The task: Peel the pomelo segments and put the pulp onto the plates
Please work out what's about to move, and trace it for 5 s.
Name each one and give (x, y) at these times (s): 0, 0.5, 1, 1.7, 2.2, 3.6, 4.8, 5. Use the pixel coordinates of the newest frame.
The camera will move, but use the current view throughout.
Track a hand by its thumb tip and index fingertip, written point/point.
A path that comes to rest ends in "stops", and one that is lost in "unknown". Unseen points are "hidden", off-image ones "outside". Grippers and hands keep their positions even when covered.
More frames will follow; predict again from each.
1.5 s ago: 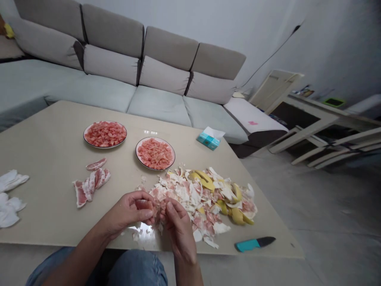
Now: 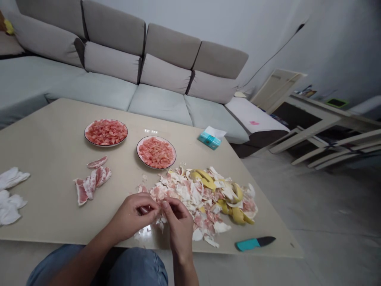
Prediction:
pink pomelo pulp piece: (160, 206) (158, 205) (155, 204) (155, 206) (154, 205) (154, 196) (154, 195) (147, 189)
left hand: (159, 210)/(162, 216) (159, 206)/(158, 210) (156, 202)/(155, 208) (157, 203)/(155, 208) (154, 198)/(152, 205) (153, 197)/(152, 194) (152, 197)/(152, 192) (147, 190)/(147, 187)
right hand: (164, 202)/(164, 201) (162, 202)/(162, 201) (156, 208)/(158, 203) (159, 208)/(157, 207) (163, 207)/(162, 214) (154, 203)/(154, 194) (159, 190)/(158, 195) (161, 167)/(161, 169)

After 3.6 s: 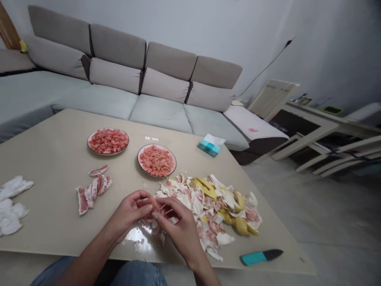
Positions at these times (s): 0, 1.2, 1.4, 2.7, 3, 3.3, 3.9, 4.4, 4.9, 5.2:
pink pomelo pulp piece: (154, 204) (155, 203) (148, 197) (153, 201) (153, 203) (153, 203) (153, 202) (155, 203) (150, 201) (145, 197)
left hand: (154, 205)/(153, 202) (153, 205)/(153, 201) (148, 199)/(147, 195) (152, 204)/(149, 199) (152, 203)/(148, 199) (151, 203)/(152, 193) (150, 202)/(151, 197) (153, 204)/(156, 203) (148, 195)/(151, 196) (147, 198)/(148, 193)
right hand: (155, 212)/(155, 203) (159, 199)/(159, 204) (161, 175)/(161, 178) (153, 204)/(151, 199) (156, 204)/(156, 202) (158, 204)/(158, 201) (163, 198)/(161, 199) (159, 200)/(156, 203) (156, 189)/(153, 197) (160, 157)/(162, 155)

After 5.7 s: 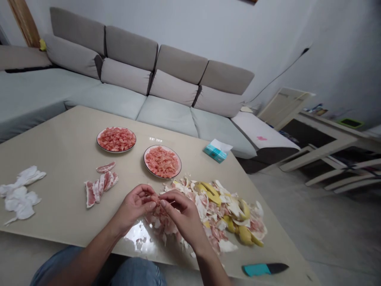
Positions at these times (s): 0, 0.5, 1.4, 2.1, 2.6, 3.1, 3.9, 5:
pink pomelo pulp piece: (157, 199) (159, 206) (162, 207) (164, 207) (161, 209) (160, 211) (165, 213) (162, 214)
left hand: (156, 202)/(153, 193) (158, 208)/(158, 204) (161, 210)/(159, 203) (161, 211)/(160, 205) (163, 215)/(161, 205) (157, 213)/(162, 215) (158, 213)/(167, 212) (156, 205)/(160, 204)
right hand: (162, 201)/(158, 200) (162, 208)/(158, 203) (165, 209)/(164, 206) (171, 202)/(163, 203) (166, 210)/(164, 207) (166, 214)/(164, 211) (168, 219)/(166, 213) (168, 219)/(167, 213)

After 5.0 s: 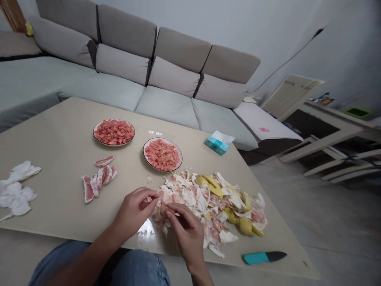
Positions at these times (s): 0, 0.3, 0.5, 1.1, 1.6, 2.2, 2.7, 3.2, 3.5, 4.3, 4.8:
pink pomelo pulp piece: (163, 208) (165, 207) (164, 205) (162, 206) (161, 203) (163, 201) (160, 200) (161, 202) (161, 203) (162, 201) (162, 189)
left hand: (156, 200)/(161, 199) (163, 211)/(167, 199) (164, 209)/(166, 202) (160, 208)/(165, 204) (161, 205)/(161, 202) (161, 200)/(160, 196) (158, 200)/(159, 197) (159, 198)/(159, 196) (158, 199)/(158, 197) (160, 199)/(159, 199) (156, 189)/(155, 190)
right hand: (169, 213)/(168, 207) (172, 208)/(167, 206) (166, 207)/(162, 205) (165, 207)/(164, 201) (164, 204)/(161, 203) (167, 202)/(164, 198) (161, 204)/(161, 200) (166, 204)/(165, 199) (167, 204)/(167, 199) (167, 205)/(167, 200) (167, 187)/(165, 184)

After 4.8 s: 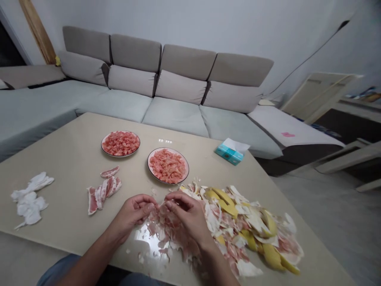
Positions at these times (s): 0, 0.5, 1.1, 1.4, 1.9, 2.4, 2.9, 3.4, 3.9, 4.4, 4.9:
pink pomelo pulp piece: (162, 204) (169, 204) (188, 195) (186, 199) (181, 195) (178, 194) (183, 193) (179, 196) (172, 204) (169, 212) (168, 210)
left hand: (156, 204)/(156, 205) (151, 190)/(153, 192) (178, 167)/(177, 165) (184, 206)/(187, 199) (171, 194)/(173, 195) (168, 188)/(168, 188) (170, 170)/(172, 168) (175, 196)/(179, 192) (168, 203)/(173, 204) (170, 210)/(168, 214) (167, 209)/(166, 214)
right hand: (167, 202)/(166, 199) (169, 205)/(168, 201) (192, 196)/(188, 190) (190, 198)/(187, 193) (185, 196)/(183, 191) (180, 197)/(178, 192) (184, 195)/(182, 190) (182, 199)/(182, 196) (176, 205)/(174, 204) (171, 213)/(171, 213) (171, 210)/(168, 208)

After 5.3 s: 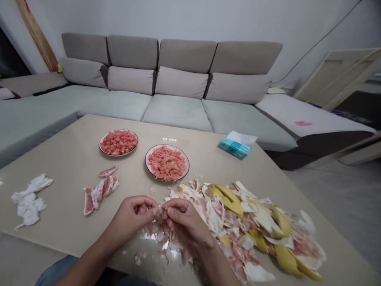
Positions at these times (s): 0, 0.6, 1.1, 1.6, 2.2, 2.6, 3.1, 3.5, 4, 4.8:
pink pomelo pulp piece: (161, 210) (161, 209) (161, 207) (151, 205) (146, 207) (148, 205) (150, 199) (155, 199) (158, 203) (159, 203)
left hand: (159, 209)/(159, 213) (158, 212)/(159, 214) (157, 210)/(158, 213) (154, 206)/(155, 209) (147, 206)/(146, 210) (150, 200)/(152, 209) (149, 201)/(151, 189) (153, 200)/(154, 191) (159, 208)/(157, 200) (156, 204)/(158, 200)
right hand: (167, 209)/(163, 208) (168, 203)/(163, 204) (168, 201)/(163, 205) (175, 187)/(171, 191) (160, 184)/(156, 184) (167, 203)/(163, 206) (160, 197)/(156, 196) (162, 204)/(159, 192) (161, 208)/(156, 201) (165, 200)/(163, 198)

